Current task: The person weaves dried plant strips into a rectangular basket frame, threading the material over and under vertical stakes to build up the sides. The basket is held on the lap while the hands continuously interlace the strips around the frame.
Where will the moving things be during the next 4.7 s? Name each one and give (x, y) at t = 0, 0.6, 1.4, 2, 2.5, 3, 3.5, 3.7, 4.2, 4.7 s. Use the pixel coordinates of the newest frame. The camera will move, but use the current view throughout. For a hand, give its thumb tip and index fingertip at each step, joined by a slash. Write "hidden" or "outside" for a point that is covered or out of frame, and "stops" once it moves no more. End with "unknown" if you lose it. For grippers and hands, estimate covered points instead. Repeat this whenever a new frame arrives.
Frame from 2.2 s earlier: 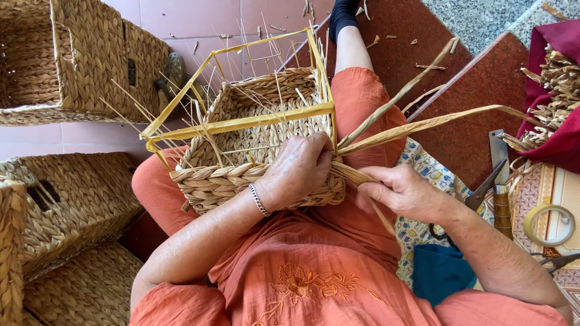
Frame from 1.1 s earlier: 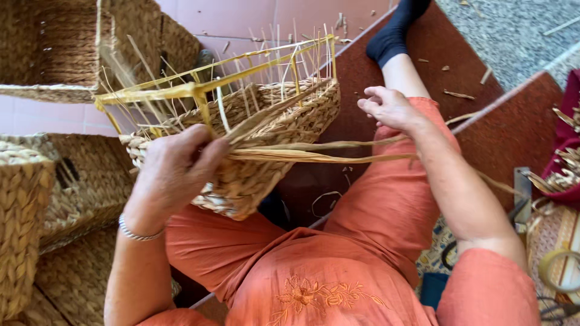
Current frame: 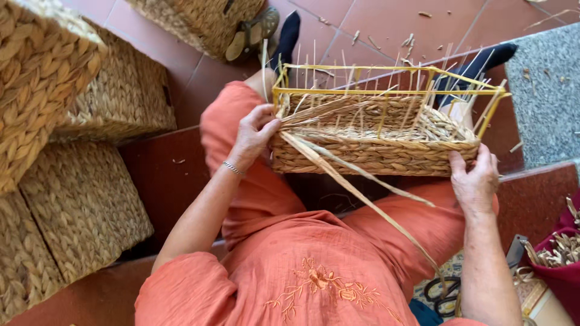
partly woven basket with yellow frame: (376, 131) (398, 136) (402, 144) (396, 146) (402, 149) (406, 152) (404, 151) (402, 155) stops
left hand: (291, 108)/(288, 96) (311, 131)/(321, 114) (319, 156)/(324, 135) (315, 159)/(313, 151) (323, 145)/(322, 113) (325, 153)/(345, 144) (340, 164)/(336, 158) (327, 164)/(331, 150) (336, 152)/(329, 147) (342, 147)/(345, 142)
right hand: (443, 139)/(471, 128) (330, 137)/(324, 113) (334, 144)/(331, 133) (325, 147)/(335, 143) (338, 160)/(348, 158) (354, 183)/(360, 169) (355, 157)/(360, 159) (352, 161)/(359, 153) (338, 168)/(352, 171) (338, 192)/(351, 172)

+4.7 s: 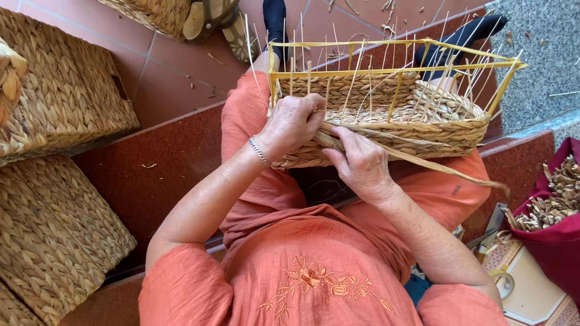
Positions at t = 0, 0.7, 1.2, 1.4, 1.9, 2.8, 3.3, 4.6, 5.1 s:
partly woven basket with yellow frame: (381, 109) (385, 109) (384, 111) (382, 114) (352, 131) (342, 129) (349, 129) (414, 136) (411, 134)
long dried plant strip: hidden hidden hidden hidden hidden (553, 231) (520, 200) (457, 176) (464, 167)
long dried plant strip: hidden hidden hidden hidden hidden (552, 236) (515, 214) (543, 220) (543, 220)
left hand: (325, 105)/(327, 100) (340, 146)/(330, 131) (318, 138)/(324, 133) (324, 121)/(318, 115) (287, 130)/(284, 124) (275, 130)/(272, 122) (284, 134)/(281, 125) (342, 158)/(343, 155) (342, 142)/(351, 120)
right hand: (325, 151)/(336, 130) (332, 130)/(335, 119) (335, 123)/(347, 122) (335, 135)/(347, 134) (498, 178)/(497, 178) (505, 176)/(508, 183) (509, 187)/(523, 178) (351, 157)/(366, 159) (373, 179)/(383, 172)

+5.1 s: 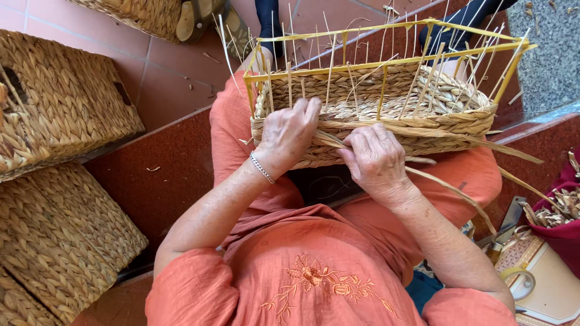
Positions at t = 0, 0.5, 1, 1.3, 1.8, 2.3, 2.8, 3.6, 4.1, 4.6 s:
partly woven basket with yellow frame: (376, 101) (377, 101) (378, 101) (378, 101) (379, 102) (378, 101) (378, 103) (352, 119) (361, 111) (389, 107)
long dried plant strip: (430, 132) (464, 94) (431, 118) (431, 138) hidden hidden hidden hidden hidden hidden
long dried plant strip: (531, 189) (531, 189) (531, 189) (531, 189) (531, 189) (531, 189) (531, 189) (531, 189) (545, 188) (477, 163)
left hand: (311, 116)/(317, 92) (327, 146)/(324, 129) (325, 134)/(323, 128) (329, 116)/(317, 110) (333, 104)/(332, 91) (340, 142)/(346, 124) (337, 131)/(335, 124) (315, 120)/(314, 115) (321, 127)/(320, 118) (334, 140)/(335, 137)
right hand: (340, 151)/(347, 143) (349, 111)/(348, 111) (337, 120)/(353, 114) (340, 125)/(359, 126) (360, 142)/(367, 132) (382, 117)/(382, 117) (354, 118)/(372, 116) (499, 197)/(501, 202) (525, 154)/(532, 157) (374, 135)/(382, 130)

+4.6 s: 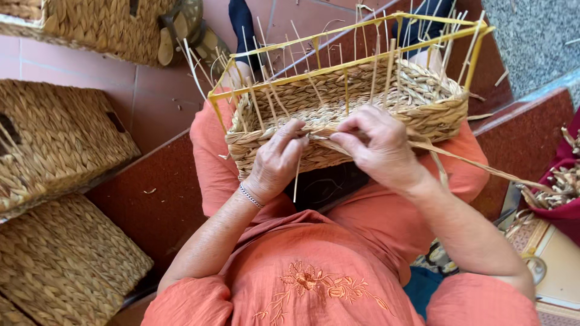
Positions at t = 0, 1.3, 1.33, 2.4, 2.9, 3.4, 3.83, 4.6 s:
left hand: (302, 143)/(301, 140) (332, 111)/(332, 107) (329, 115)/(333, 107) (330, 136)/(329, 129) (341, 112)/(336, 101) (340, 122)/(351, 103) (350, 118)/(344, 109) (348, 125)/(342, 127)
right hand: (336, 134)/(342, 128) (356, 135)/(349, 125) (357, 134)/(353, 125) (350, 123)/(365, 116) (358, 130)/(374, 130) (382, 162)/(391, 139) (386, 115)/(382, 113) (350, 102)/(335, 79)

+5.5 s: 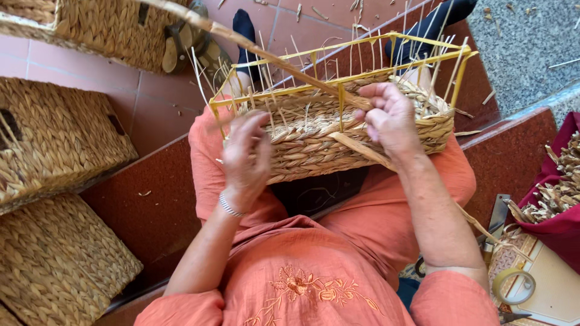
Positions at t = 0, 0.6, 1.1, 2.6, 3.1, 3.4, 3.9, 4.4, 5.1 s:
partly woven basket with yellow frame: (343, 118) (336, 115) (334, 121) (334, 128) stops
left hand: (267, 130)/(267, 109) (218, 97)/(218, 111) (222, 95)/(221, 104) (344, 155)/(370, 131) (360, 152)/(355, 146) (353, 161)/(349, 154) (358, 130)/(348, 87) (358, 134)/(374, 123) (361, 156)/(369, 141)
right hand: (367, 110)/(358, 87) (394, 113)/(387, 126) (419, 131)/(409, 138) (380, 150)/(385, 146) (375, 151)/(376, 158) (368, 147)/(387, 145) (378, 156)/(392, 149) (396, 175)/(406, 166) (383, 150)/(397, 139)

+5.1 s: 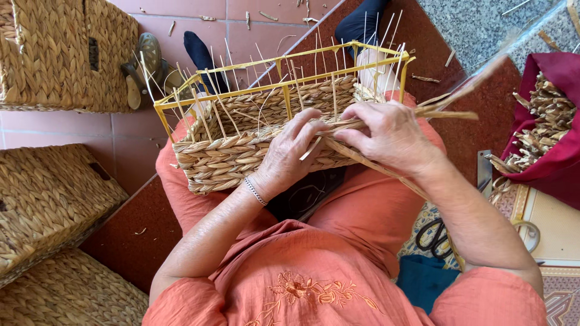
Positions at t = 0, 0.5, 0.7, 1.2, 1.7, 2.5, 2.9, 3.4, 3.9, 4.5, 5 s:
partly woven basket with yellow frame: (285, 122) (286, 122) (285, 121) (284, 123) (285, 123) (280, 130) (272, 139) (286, 131) (283, 121) stops
long dried plant strip: hidden hidden hidden hidden hidden hidden hidden (547, 135) (435, 147) (432, 149) (445, 137)
left hand: (321, 142)/(323, 126) (326, 115)/(311, 80) (323, 118)/(325, 108) (335, 137)/(340, 121) (342, 134)/(338, 128) (324, 134)/(318, 126) (315, 131)/(311, 126) (322, 134)/(318, 127) (324, 146)/(328, 139) (336, 114)/(333, 96) (344, 115)/(357, 103)
right hand: (340, 132)/(351, 118) (343, 149)/(360, 132) (361, 154)/(365, 141) (355, 132)/(364, 131) (373, 118)/(373, 120) (339, 134)/(363, 135) (460, 144)/(465, 149) (539, 114)/(541, 119) (345, 133)/(355, 132) (353, 128)/(362, 119) (381, 138)/(380, 131)

